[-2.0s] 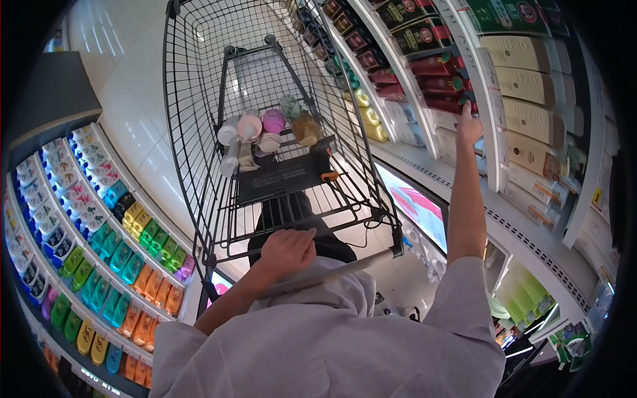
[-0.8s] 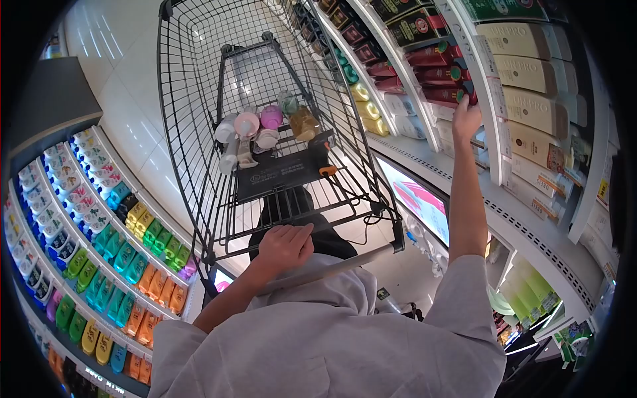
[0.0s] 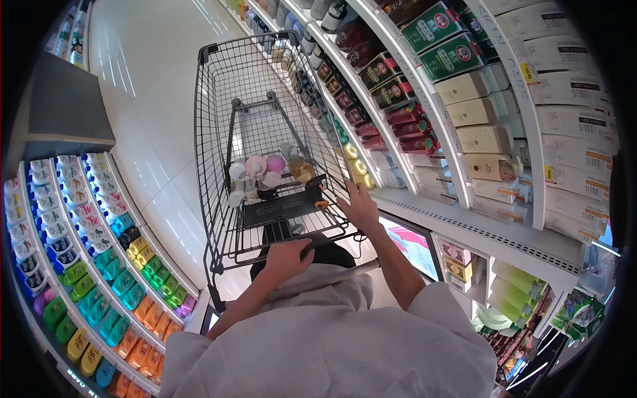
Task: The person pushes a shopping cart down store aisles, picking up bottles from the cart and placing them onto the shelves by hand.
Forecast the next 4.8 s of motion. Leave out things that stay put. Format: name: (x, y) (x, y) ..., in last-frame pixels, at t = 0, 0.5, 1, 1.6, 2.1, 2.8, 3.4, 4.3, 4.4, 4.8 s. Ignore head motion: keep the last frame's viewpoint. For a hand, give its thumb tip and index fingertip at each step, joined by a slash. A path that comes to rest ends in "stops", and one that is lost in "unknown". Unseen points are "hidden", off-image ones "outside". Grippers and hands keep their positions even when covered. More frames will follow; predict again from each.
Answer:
wire shopping cart: (271, 164) (249, 137) (222, 89) (202, 46) (179, 26) (159, 10) outside outside outside outside
left hand: (312, 253)/(309, 242) (292, 221)/(290, 211) (255, 167)/(256, 155) (213, 85)/(210, 97) (189, 45)/(192, 49) (163, 18)/(164, 24) outside/(156, 3) outside outside outside
right hand: (341, 199)/(349, 183) (328, 168)/(331, 163) (298, 119)/(299, 113) (216, 76)/(224, 81) (190, 35)/(200, 42) (167, 13)/(175, 18) outside outside outside outside

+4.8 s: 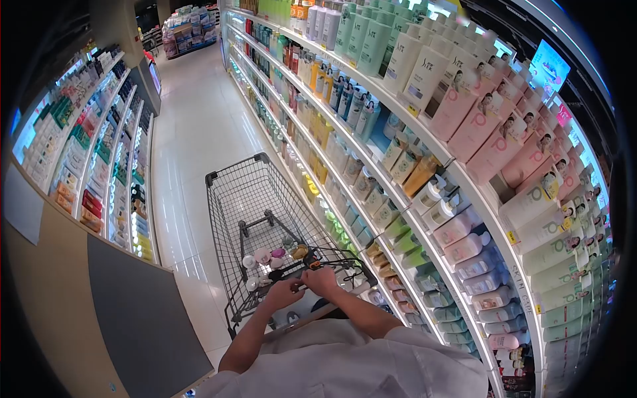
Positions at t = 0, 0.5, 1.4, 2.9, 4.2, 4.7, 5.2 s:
wire shopping cart: (267, 244) (260, 199) (251, 154) (224, 100) (219, 75) (214, 69) (213, 63)
left hand: (303, 293)/(301, 284) (269, 257)/(263, 256) (245, 207)/(235, 211) (218, 127)/(215, 130) (209, 93)/(208, 96) (205, 84)/(204, 86) (203, 76)/(202, 78)
right hand: (303, 274)/(311, 280) (284, 237)/(290, 238) (274, 193)/(278, 194) (238, 119)/(241, 118) (226, 85)/(228, 84) (221, 77)/(223, 76) (218, 71)/(220, 70)

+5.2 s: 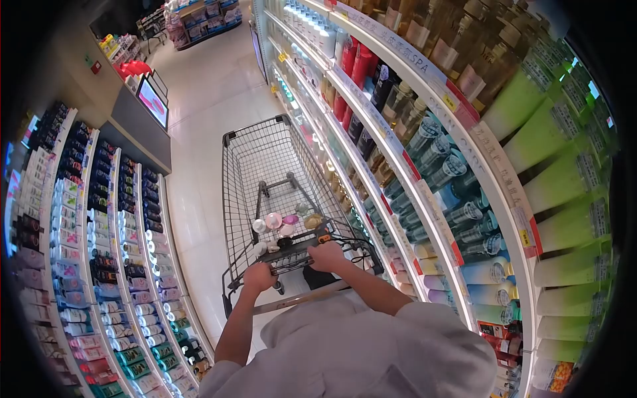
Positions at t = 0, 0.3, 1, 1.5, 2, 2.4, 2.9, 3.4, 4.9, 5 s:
wire shopping cart: (282, 206) (275, 176) (254, 133) (237, 109) (233, 93) (231, 77) (228, 67) (223, 73) (196, 145) (194, 153)
left hand: (273, 277)/(271, 276) (263, 248)/(258, 247) (239, 191)/(238, 192) (225, 155)/(224, 156) (217, 131)/(217, 133) (214, 113)/(213, 116) (213, 98)/(211, 101) (212, 102)/(211, 103) (227, 177)/(226, 181) (229, 181)/(229, 185)
right hand: (312, 263)/(315, 255) (300, 234)/(302, 226) (274, 177)/(276, 171) (255, 142)/(258, 139) (246, 119)/(248, 117) (239, 100)/(241, 98) (237, 85)/(238, 83) (236, 88)/(239, 87) (242, 146)/(241, 144) (241, 150)/(240, 148)

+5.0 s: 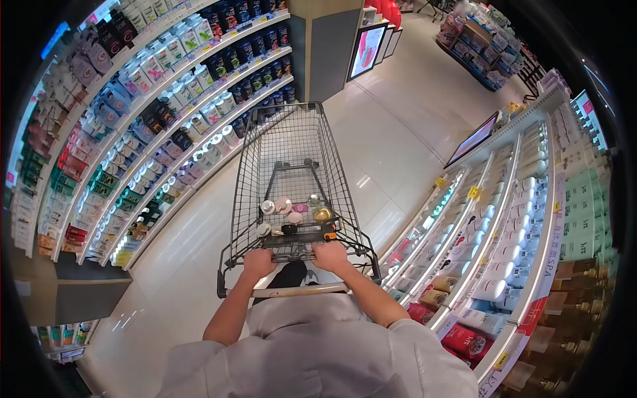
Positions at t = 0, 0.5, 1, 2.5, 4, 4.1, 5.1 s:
wire shopping cart: (293, 193) (223, 222) (166, 254) (116, 300) (89, 330) (88, 330) (83, 345)
left hand: (273, 262)/(270, 261) (238, 290)/(234, 288) (201, 306)/(200, 308) (150, 316)/(152, 320) (109, 339)/(111, 341) (108, 339)/(110, 341) (96, 346)/(98, 348)
right hand: (314, 258)/(318, 252) (268, 269)/(270, 262) (211, 273)/(208, 269) (138, 290)/(137, 287) (98, 320)/(97, 318) (97, 320)/(96, 319) (86, 329)/(84, 328)

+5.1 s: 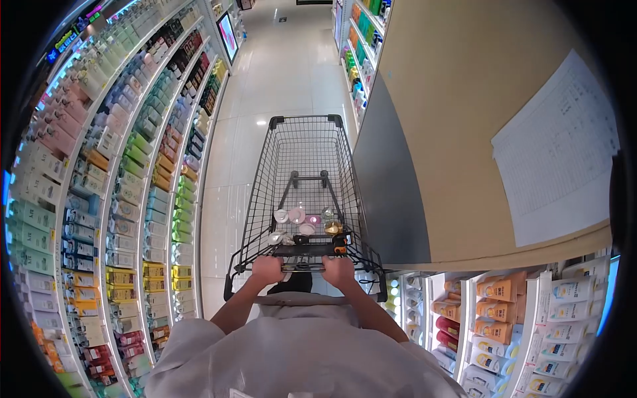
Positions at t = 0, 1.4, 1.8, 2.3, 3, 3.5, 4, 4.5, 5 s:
wire shopping cart: (306, 201) (303, 101) (304, 86) (308, 71) (306, 58) (307, 51) (307, 42) (302, 33) (303, 30)
left hand: (282, 273)/(279, 269) (281, 115)/(278, 114) (282, 94)/(279, 95) (294, 73)/(292, 73) (288, 56)/(286, 55) (289, 46)/(287, 45) (290, 37)/(288, 35) (291, 29)/(290, 28) (302, 32)/(302, 32)
right hand: (324, 269)/(328, 265) (313, 114)/(316, 113) (313, 92)/(314, 91) (318, 74)/(322, 73) (309, 57)/(312, 57) (310, 46)/(311, 46) (310, 36)/(310, 36) (308, 28)/(310, 29) (308, 27)/(309, 27)

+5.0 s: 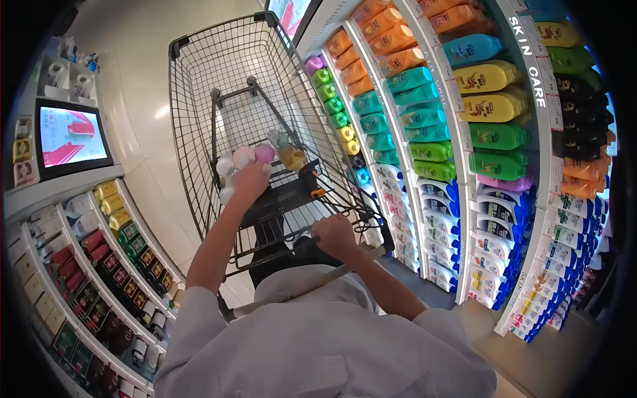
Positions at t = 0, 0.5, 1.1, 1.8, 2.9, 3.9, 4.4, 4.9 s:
wire shopping cart: (254, 144) (262, 135) (248, 136) stops
pink Rejoice shampoo bottle: (264, 153) (263, 159) (275, 178) (354, 187) (358, 165) (365, 183) (375, 177) (370, 194)
left hand: (265, 174)/(260, 167) (275, 156)/(270, 148) (421, 198)/(393, 188) (494, 235)/(497, 220) (513, 262)/(506, 219) (500, 251)/(501, 224) (494, 257)/(492, 234) (465, 275)/(463, 256)
right hand: (318, 236)/(318, 234) (320, 230)/(322, 228) (415, 217)/(377, 195) (461, 277)/(448, 274) (467, 278)/(466, 243) (458, 298)/(451, 282) (479, 286)/(457, 280) (470, 266)/(474, 255)

